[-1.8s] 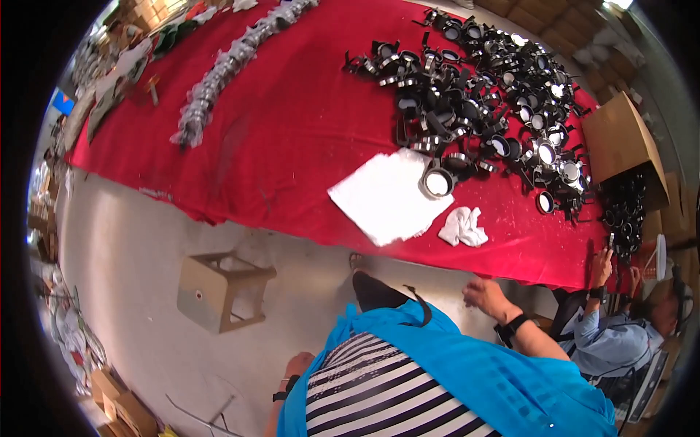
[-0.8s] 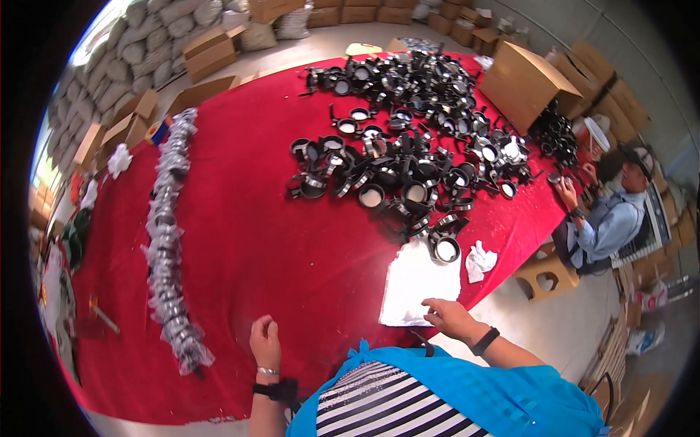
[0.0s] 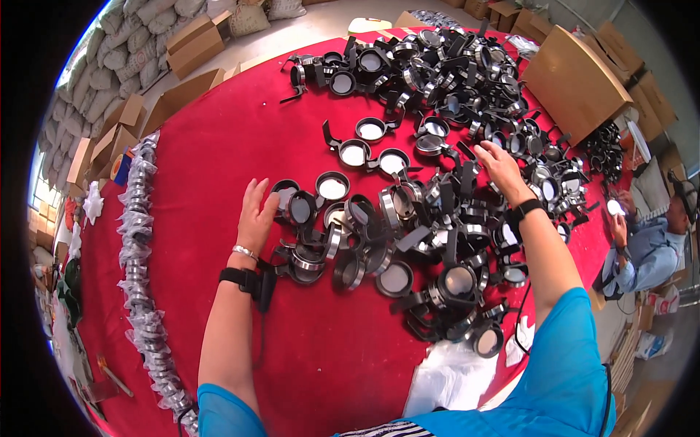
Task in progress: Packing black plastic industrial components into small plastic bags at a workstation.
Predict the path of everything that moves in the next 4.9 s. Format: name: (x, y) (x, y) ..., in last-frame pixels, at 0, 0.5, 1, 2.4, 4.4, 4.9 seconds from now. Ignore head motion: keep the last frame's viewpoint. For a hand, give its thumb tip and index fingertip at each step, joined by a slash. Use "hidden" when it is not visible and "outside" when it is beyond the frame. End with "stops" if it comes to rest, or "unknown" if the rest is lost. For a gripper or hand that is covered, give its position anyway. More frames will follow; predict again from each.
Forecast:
black plastic component with steel band: (488, 341) (488, 341) (488, 341) (488, 341) (503, 340) (500, 327)
heap of black plastic components: (394, 235) (378, 253) (391, 293) stops
left hand: (272, 194)/(261, 179) (310, 250)/(302, 218) (262, 359)/(251, 333) (238, 327)/(236, 315) (421, 350)/(416, 331) (454, 354)/(460, 339)
right hand: (476, 147)/(482, 142) (378, 199)/(377, 176) (326, 183)/(325, 174) (491, 387)/(493, 384) (497, 342)/(496, 331) (494, 343)/(493, 337)

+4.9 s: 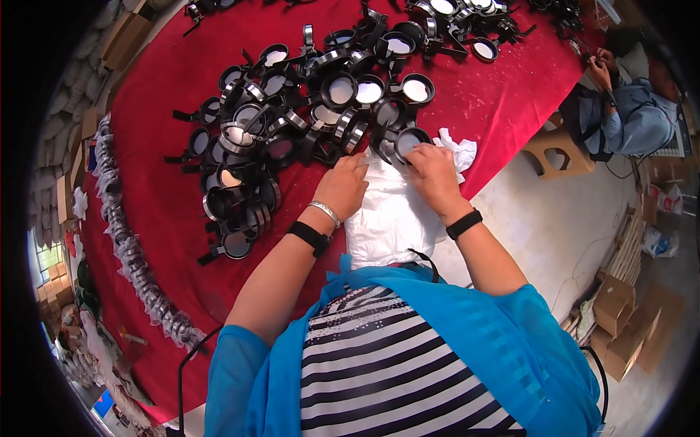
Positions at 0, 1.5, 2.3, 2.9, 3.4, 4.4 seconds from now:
small clear plastic bag: hidden hidden hidden (382, 205) (365, 224) (303, 240)
left hand: (365, 182)/(370, 165) (384, 223)/(395, 188) (315, 251)/(312, 235) (301, 268)/(300, 254) (350, 223)/(350, 211) (282, 239)/(291, 221)
right hand: (415, 167)/(410, 159) (417, 201)/(418, 181) (460, 150)/(468, 149) (408, 201)/(411, 200) (382, 240)/(386, 234) (333, 222)/(325, 214)

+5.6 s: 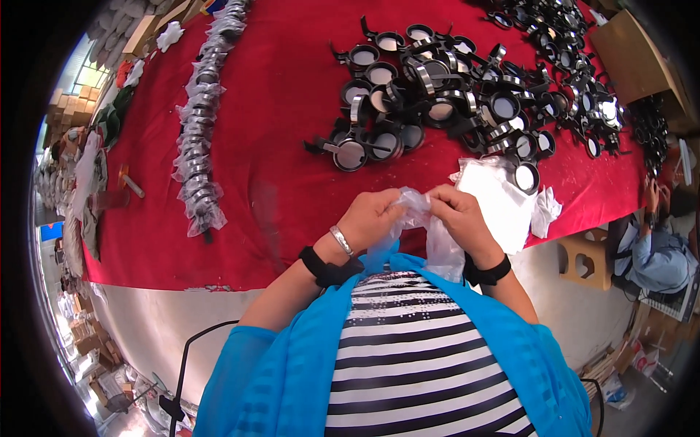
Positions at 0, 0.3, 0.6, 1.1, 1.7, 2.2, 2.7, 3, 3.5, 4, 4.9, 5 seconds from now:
black plastic component with steel band: (350, 155) (350, 155) (349, 158) (331, 173) (380, 226) (385, 225) (371, 197) (370, 204) (366, 209) (383, 195) (379, 201) (377, 203)
small clear plastic bag: (409, 210) (410, 200) (407, 215) (390, 197) (379, 198) (378, 203) (372, 200) (372, 185) (370, 202) (399, 194) (372, 208) (369, 209)
small clear plastic bag: (443, 251) (452, 255) (450, 257) (427, 244) (402, 257) (410, 258) (399, 250) (398, 246) (397, 255) (374, 255) (408, 258) (409, 262)
left hand: (402, 208)/(399, 209) (348, 173)/(349, 165) (328, 150)/(336, 141) (315, 188)/(322, 168) (349, 238)/(363, 219) (351, 229)/(370, 211) (344, 212)/(353, 186) (343, 217)/(352, 191) (338, 221)/(349, 192) (362, 203)/(366, 184) (348, 188)/(360, 185) (340, 182)/(355, 187)
right hand: (428, 203)/(424, 200) (452, 204)/(448, 210) (445, 205)/(443, 204) (427, 198)/(422, 191) (397, 200)/(392, 201) (400, 200)/(394, 210) (402, 193)/(401, 193) (405, 192)/(406, 188) (392, 201)/(392, 200) (364, 215)/(364, 207) (388, 209)/(382, 186) (385, 216)/(378, 196)

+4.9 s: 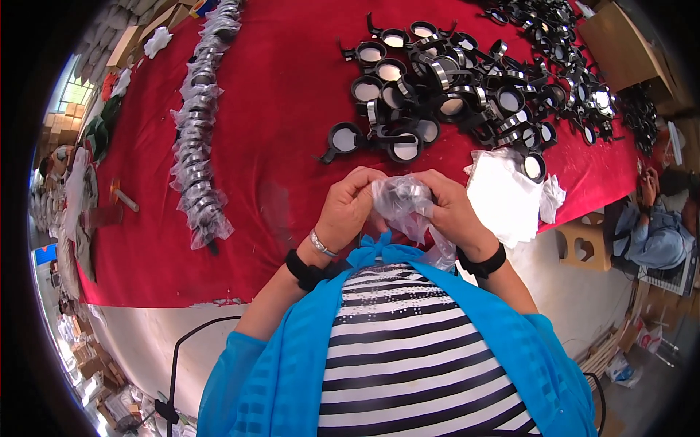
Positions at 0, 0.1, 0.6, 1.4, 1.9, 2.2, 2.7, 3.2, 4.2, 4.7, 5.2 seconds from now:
black plastic component with steel band: (408, 196) (405, 198) (414, 181) (362, 168) (374, 203) (375, 219) (369, 201) (374, 209) (364, 217) (367, 192) (338, 221)
small clear plastic bag: (400, 203) (397, 205) (399, 182) (358, 184) (372, 201) (366, 208) (360, 207) (373, 213) (366, 218) (360, 208) (333, 228)
small clear plastic bag: (440, 251) (440, 255) (429, 239) (406, 235) (428, 245) (424, 240) (417, 235) (427, 245) (423, 243) (426, 225) hidden
left hand: (376, 184)/(387, 180) (368, 179)/(383, 183) (342, 209)/(347, 209) (355, 206)/(365, 181) (327, 193)/(355, 179) (347, 199)/(353, 183) (324, 189)/(334, 193) (333, 196)/(341, 193) (333, 197)/(341, 201) (324, 188)/(338, 177) (354, 229)/(341, 203)
right hand: (416, 203)/(408, 181) (413, 211)/(404, 191) (433, 185)/(432, 172) (389, 187)/(376, 189) (388, 190)/(374, 193) (391, 200)/(380, 198) (396, 191)/(399, 195) (404, 176)/(383, 183) (393, 190)/(390, 190) (410, 182)/(403, 172) (369, 213)/(359, 204)

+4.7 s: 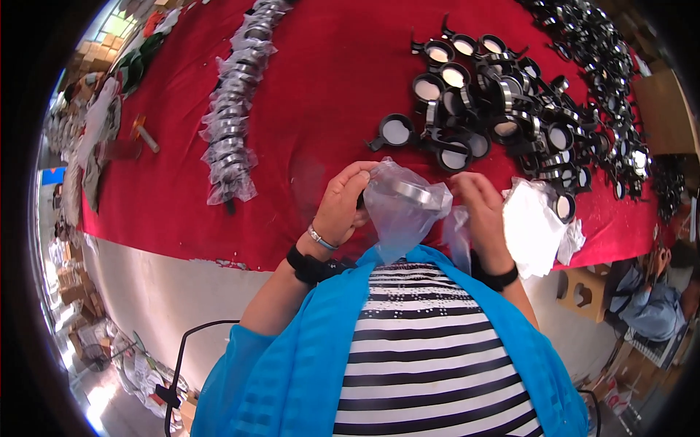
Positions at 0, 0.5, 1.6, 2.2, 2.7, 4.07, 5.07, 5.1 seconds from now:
black plastic component with steel band: (413, 193) (383, 214) (230, 187) stops
black plastic component with steel band: (396, 131) (396, 131) (396, 131) (396, 131) (396, 131) (373, 123) (389, 157) (407, 179)
small clear plastic bag: (402, 208) (376, 221) (228, 188) stops
small clear plastic bag: (457, 238) hidden (412, 209) (401, 202) (385, 165) (429, 194) (427, 194) (430, 199)
left hand: (368, 177)/(384, 169) (387, 225)/(381, 196) (348, 192)/(355, 167) (395, 177)/(394, 182) (420, 195)/(409, 194) (361, 135)/(370, 116) (365, 187)/(378, 167) (373, 202)/(391, 180)
right hand: (452, 192)/(447, 180) (405, 213)/(398, 201) (460, 146)/(428, 149) (440, 187)/(434, 199) (429, 194)/(429, 201) (464, 197)/(457, 200) (467, 191)/(460, 192) (465, 190)/(457, 191)

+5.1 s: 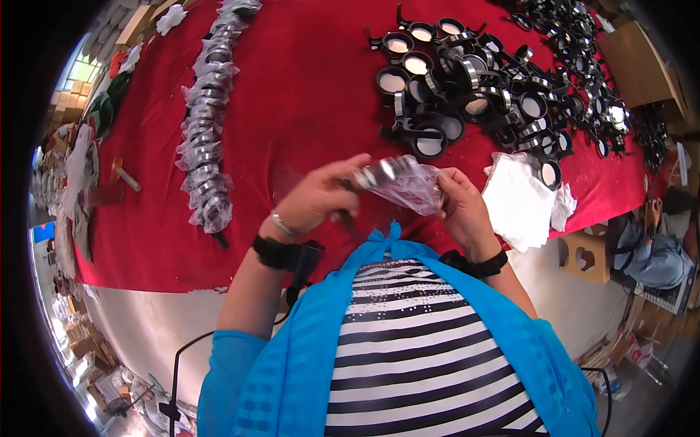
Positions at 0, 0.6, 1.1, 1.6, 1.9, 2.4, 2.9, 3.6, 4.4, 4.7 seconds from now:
black plastic component with steel band: (385, 173) (392, 161) (391, 193) (283, 220) (219, 218) (214, 224) stops
black plastic component with steel band: (429, 142) (429, 142) (429, 142) (429, 142) (429, 142) (428, 149) (413, 200) (384, 191) (441, 198) hidden
small clear plastic bag: (412, 189) (402, 175) (372, 205) (293, 220) (216, 219) (211, 227) stops
left hand: (355, 202)/(370, 177) (389, 180)/(379, 171) (322, 185)/(332, 187) (278, 225)/(270, 224) (215, 221)/(202, 210) (243, 216)/(234, 201) (398, 216)/(396, 202) (386, 210)/(373, 202) (424, 200)/(423, 171) (492, 199)/(484, 187)
right hand: (446, 175)/(439, 177) (376, 250)/(371, 248) (417, 188)/(406, 173) (388, 209)/(381, 184) (399, 209)/(398, 197) (430, 171)/(434, 163) (482, 199)/(483, 190) (551, 203)/(554, 202) (518, 210)/(519, 206) (523, 210)/(526, 205)

